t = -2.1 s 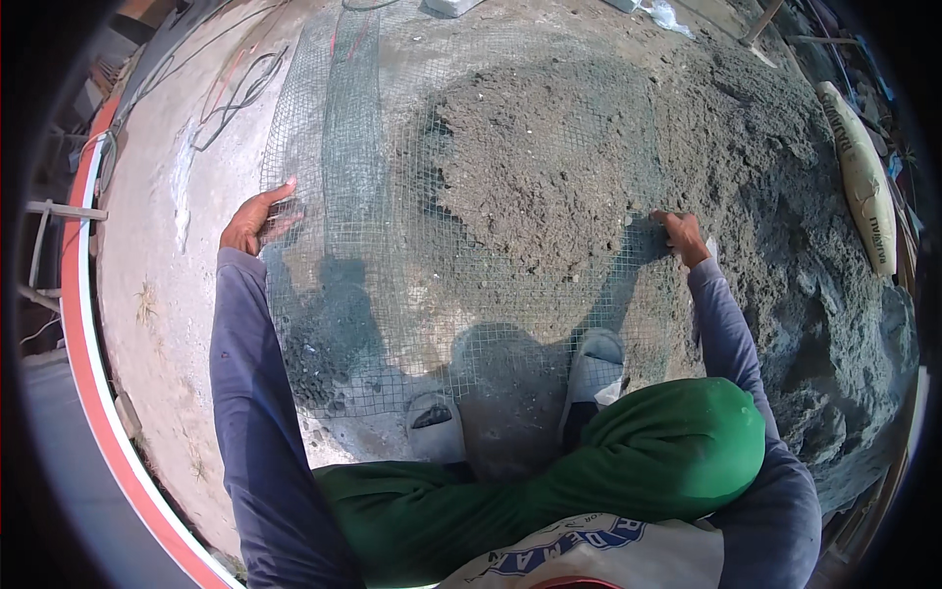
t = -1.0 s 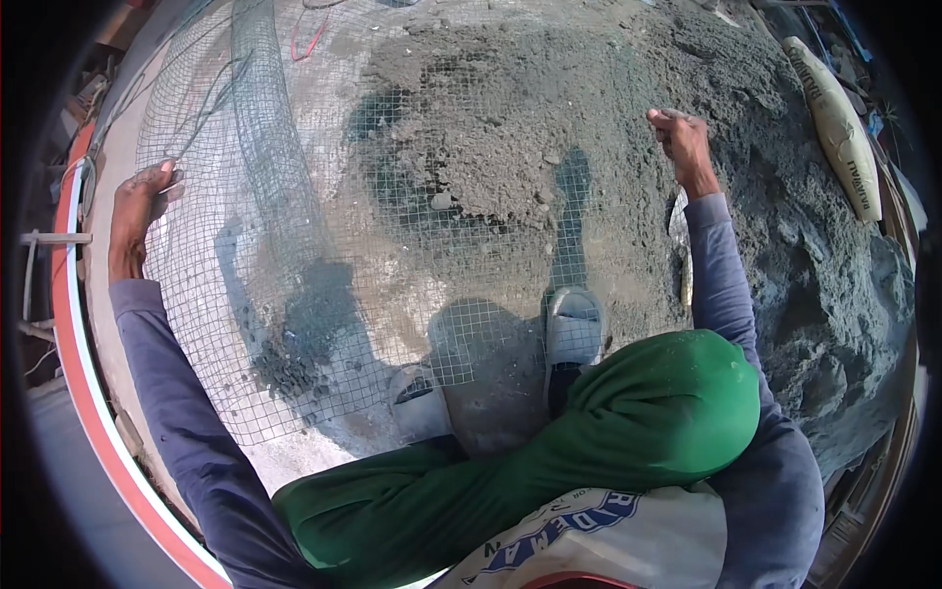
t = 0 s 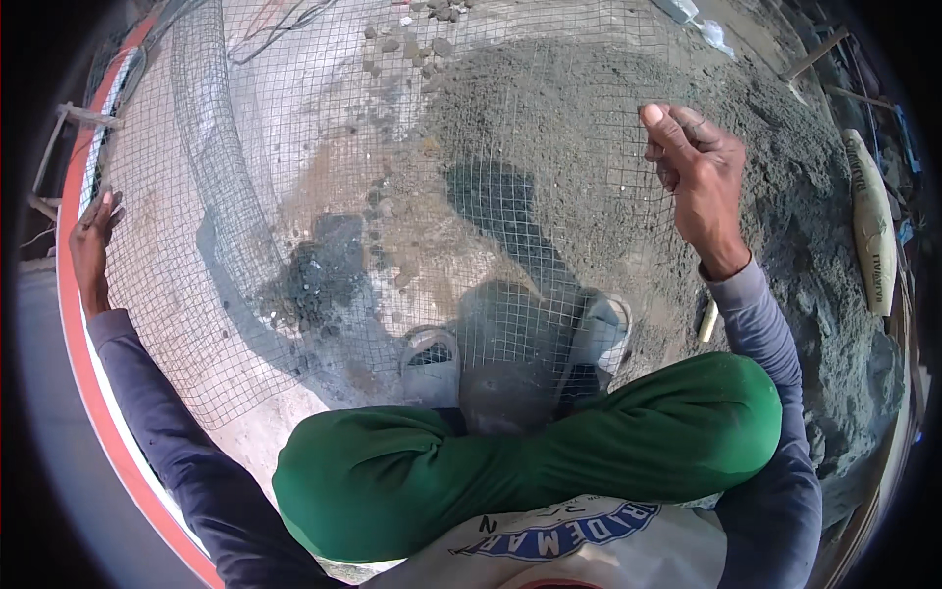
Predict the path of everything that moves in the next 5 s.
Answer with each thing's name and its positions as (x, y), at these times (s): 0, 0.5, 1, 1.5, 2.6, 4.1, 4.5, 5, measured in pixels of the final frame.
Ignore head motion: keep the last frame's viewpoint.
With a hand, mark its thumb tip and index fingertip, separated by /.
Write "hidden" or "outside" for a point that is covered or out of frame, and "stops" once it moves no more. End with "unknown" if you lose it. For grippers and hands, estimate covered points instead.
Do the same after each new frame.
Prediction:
green wire mesh sieve: (353, 162) (227, 199) (241, 180) (386, 144) (461, 183) (489, 156) (488, 154) (505, 154)
white-handled metal trowel: (712, 305) (712, 305) (712, 305) (712, 305) (715, 243) (733, 295) (726, 240) (709, 278)
left hand: (109, 190)/(113, 184) (81, 311)/(78, 306) (66, 313)/(64, 308) (90, 159)/(90, 156) (256, 103)/(251, 103) (291, 119)/(282, 118) (293, 112)/(283, 113) (297, 99)/(291, 101)
right hand: (655, 110)/(644, 115) (467, 164)/(464, 143) (531, 40)/(534, 25) (706, 122)/(703, 132) (710, 279)/(712, 286) (728, 307)/(734, 313) (721, 266)/(732, 267) (705, 310)/(699, 320)

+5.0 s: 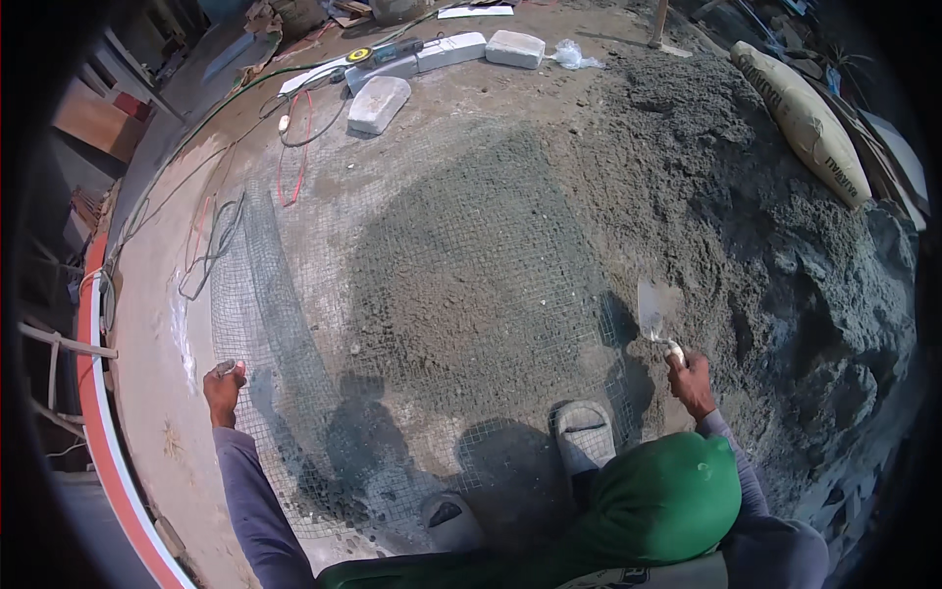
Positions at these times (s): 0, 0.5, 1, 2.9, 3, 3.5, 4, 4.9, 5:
green wire mesh sieve: (427, 324) (424, 360) (430, 353) (409, 357) (427, 351) (425, 340) (410, 350) (394, 353) (400, 344)
white-handled metal trowel: (655, 327) (710, 388) (748, 356) (569, 233) (583, 231) (622, 215) (471, 264) (377, 311) (394, 290)
left hand: (240, 364)/(237, 364) (217, 371)/(218, 372) (222, 367)/(223, 368) (215, 380)/(213, 379) (228, 378)/(225, 378) (232, 372)/(229, 372) stops
right hand: (668, 356)/(668, 366) (716, 409)/(716, 423) (744, 362)/(750, 377) (583, 243)/(605, 257) (595, 238)/(613, 257) (636, 221)/(651, 235) (525, 264)/(546, 257) (466, 252)/(475, 227) (482, 233)/(498, 209)

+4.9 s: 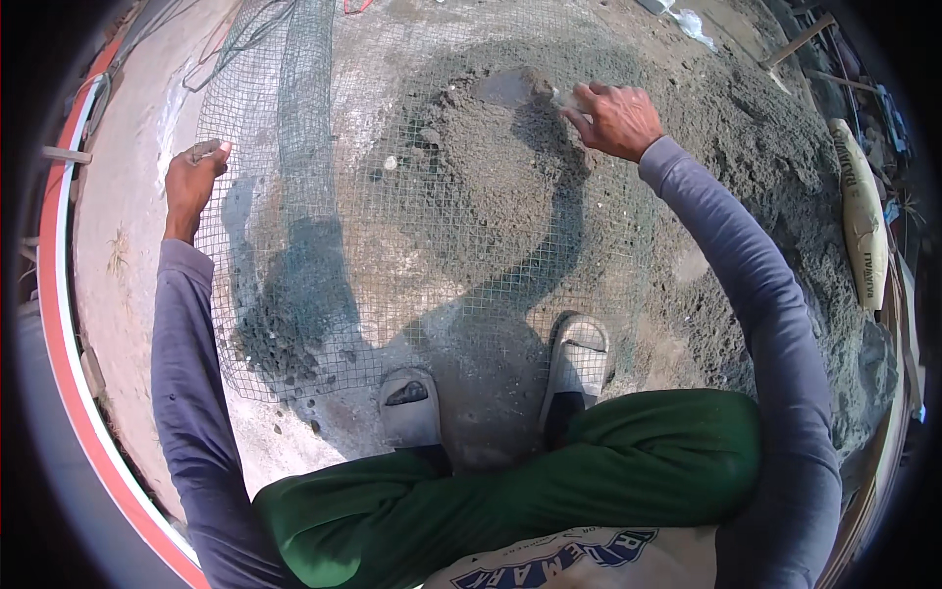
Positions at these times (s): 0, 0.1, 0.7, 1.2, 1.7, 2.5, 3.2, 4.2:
green wire mesh sieve: (419, 184) (430, 177) (422, 202) (434, 199) (446, 196) (452, 193) (461, 185) (279, 159)
white-handled metal trowel: (530, 90) (564, 79) (640, 224) (664, 195) (690, 262) stops
left hand: (226, 144)/(220, 147) (222, 145)/(215, 148) (213, 151)/(206, 153) (222, 145)/(214, 146) (224, 146)/(216, 147) (208, 149)/(204, 148) (196, 148)/(194, 148) (69, 255)/(67, 253)
right hand: (566, 113)/(583, 96) (591, 104)/(611, 95) (665, 252)/(674, 250) (670, 222)/(678, 228) (644, 194)/(645, 211) (657, 183)/(652, 187) (681, 157)/(678, 163) (613, 181)/(606, 174)

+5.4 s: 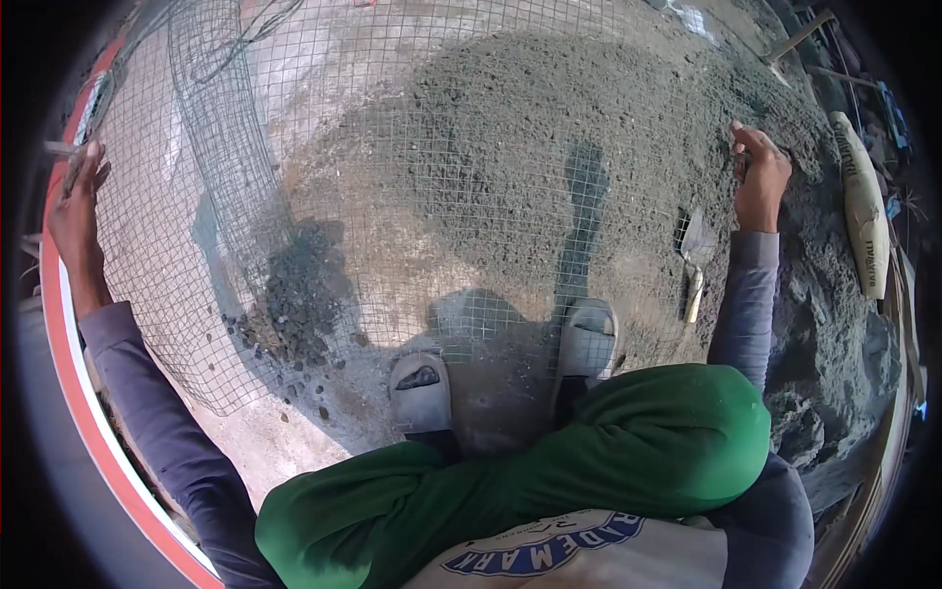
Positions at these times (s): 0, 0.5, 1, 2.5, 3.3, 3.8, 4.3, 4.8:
green wire mesh sieve: (397, 162) (444, 182) (460, 183) (445, 178) (427, 176) (425, 184) (411, 183) (416, 187)
white-handled metal trowel: (695, 258) (695, 258) (728, 228) (751, 174) (731, 219) (722, 253) (700, 245) (684, 288)
left hand: (99, 144)/(97, 142) (223, 99)/(216, 101) (217, 94)/(215, 96) (183, 133)/(179, 133) (192, 113)/(190, 111) (191, 108)/(189, 108) (181, 113)/(180, 112) (199, 109)/(197, 108)
right hand: (741, 123)/(736, 126) (711, 215)/(724, 216) (698, 272)/(702, 277) (734, 210)/(725, 218) (707, 262)/(697, 279) (698, 301)/(685, 314) (686, 285)/(680, 304) (675, 331)/(672, 350)

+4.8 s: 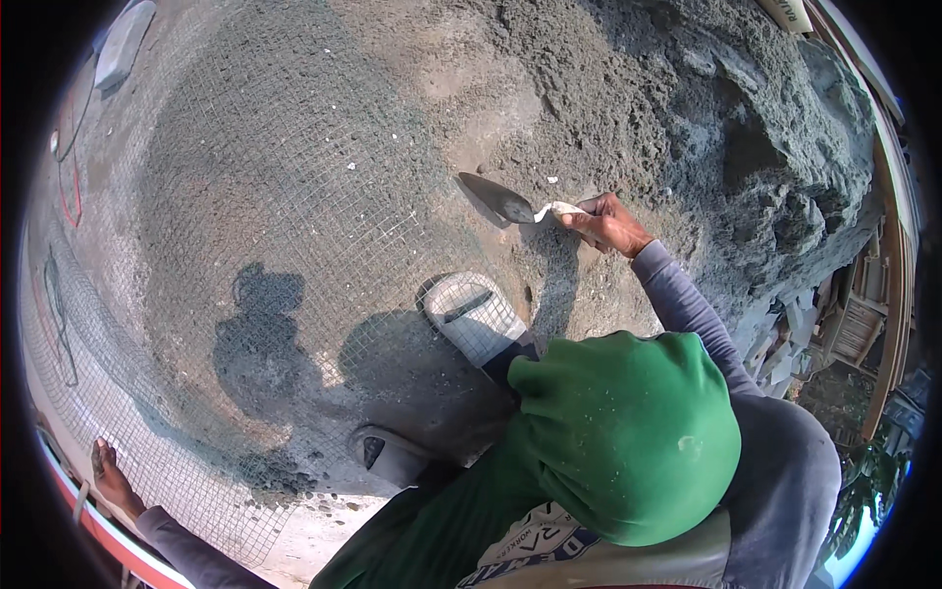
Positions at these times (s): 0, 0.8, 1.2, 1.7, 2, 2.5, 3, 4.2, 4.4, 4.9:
green wire mesh sieve: (250, 272) (261, 260) (260, 261) (250, 302) (245, 311) (289, 265) (297, 253) (281, 250) (269, 256) (236, 254)
white-handled metal trowel: (521, 211) (595, 251) (612, 188) (467, 141) (480, 112) (545, 192) (603, 126) (555, 29) (549, 33) (349, 33)
left hand: (97, 438)/(96, 432) (98, 433)/(94, 422) (102, 422)/(101, 417) (102, 432)/(102, 431) (106, 442)/(106, 442) (114, 437)/(114, 430) (108, 426)/(109, 420) (112, 432)/(112, 427) (109, 430)/(108, 423) (120, 422)/(118, 422)
right hand: (566, 218)/(578, 235) (621, 274)/(625, 270) (639, 214)/(652, 215) (478, 206)/(479, 200) (480, 200)/(487, 194) (571, 228)/(574, 208) (614, 150)/(625, 145) (551, 40)/(577, 50) (558, 55)/(581, 62) (402, 61)/(423, 44)

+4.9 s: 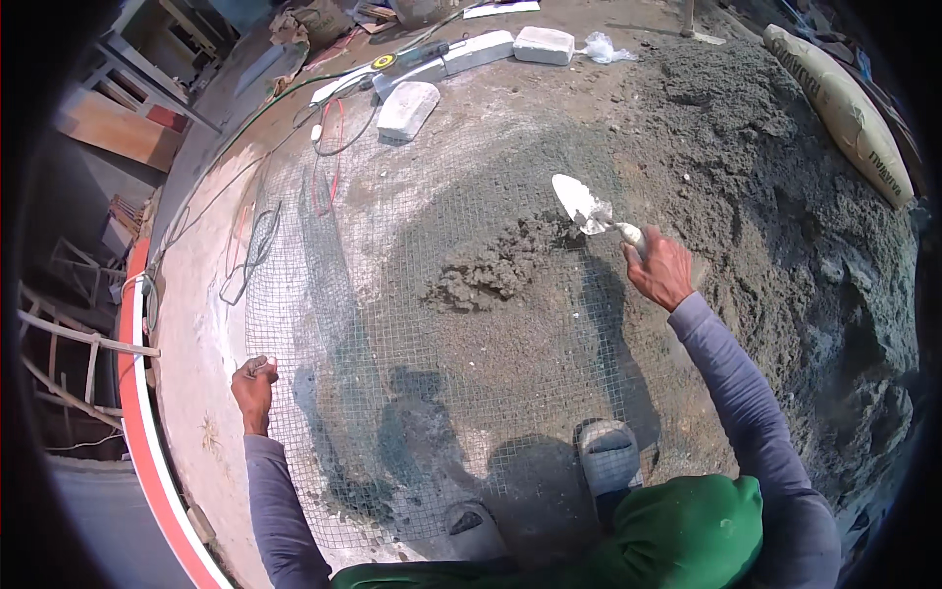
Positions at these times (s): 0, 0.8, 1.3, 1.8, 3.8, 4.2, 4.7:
green wire mesh sieve: (449, 331) (478, 329) (475, 350) (489, 349) (461, 359) (453, 359) (471, 355)
white-handled metal trowel: (596, 216) (743, 230) (703, 264) (690, 309) (527, 296) (482, 259) (550, 258)
left hand: (271, 360)/(266, 359) (256, 359)/(255, 357) (256, 355)/(256, 354) (247, 356)/(249, 352) (284, 355)/(268, 355) (278, 360)/(268, 363) (276, 354)/(270, 355)
right hand: (626, 252)/(641, 242) (737, 233)/(750, 242) (710, 276)/(725, 285) (710, 327)/(717, 336) (579, 310)/(578, 284) (523, 274)/(534, 255) (570, 268)/(583, 258)

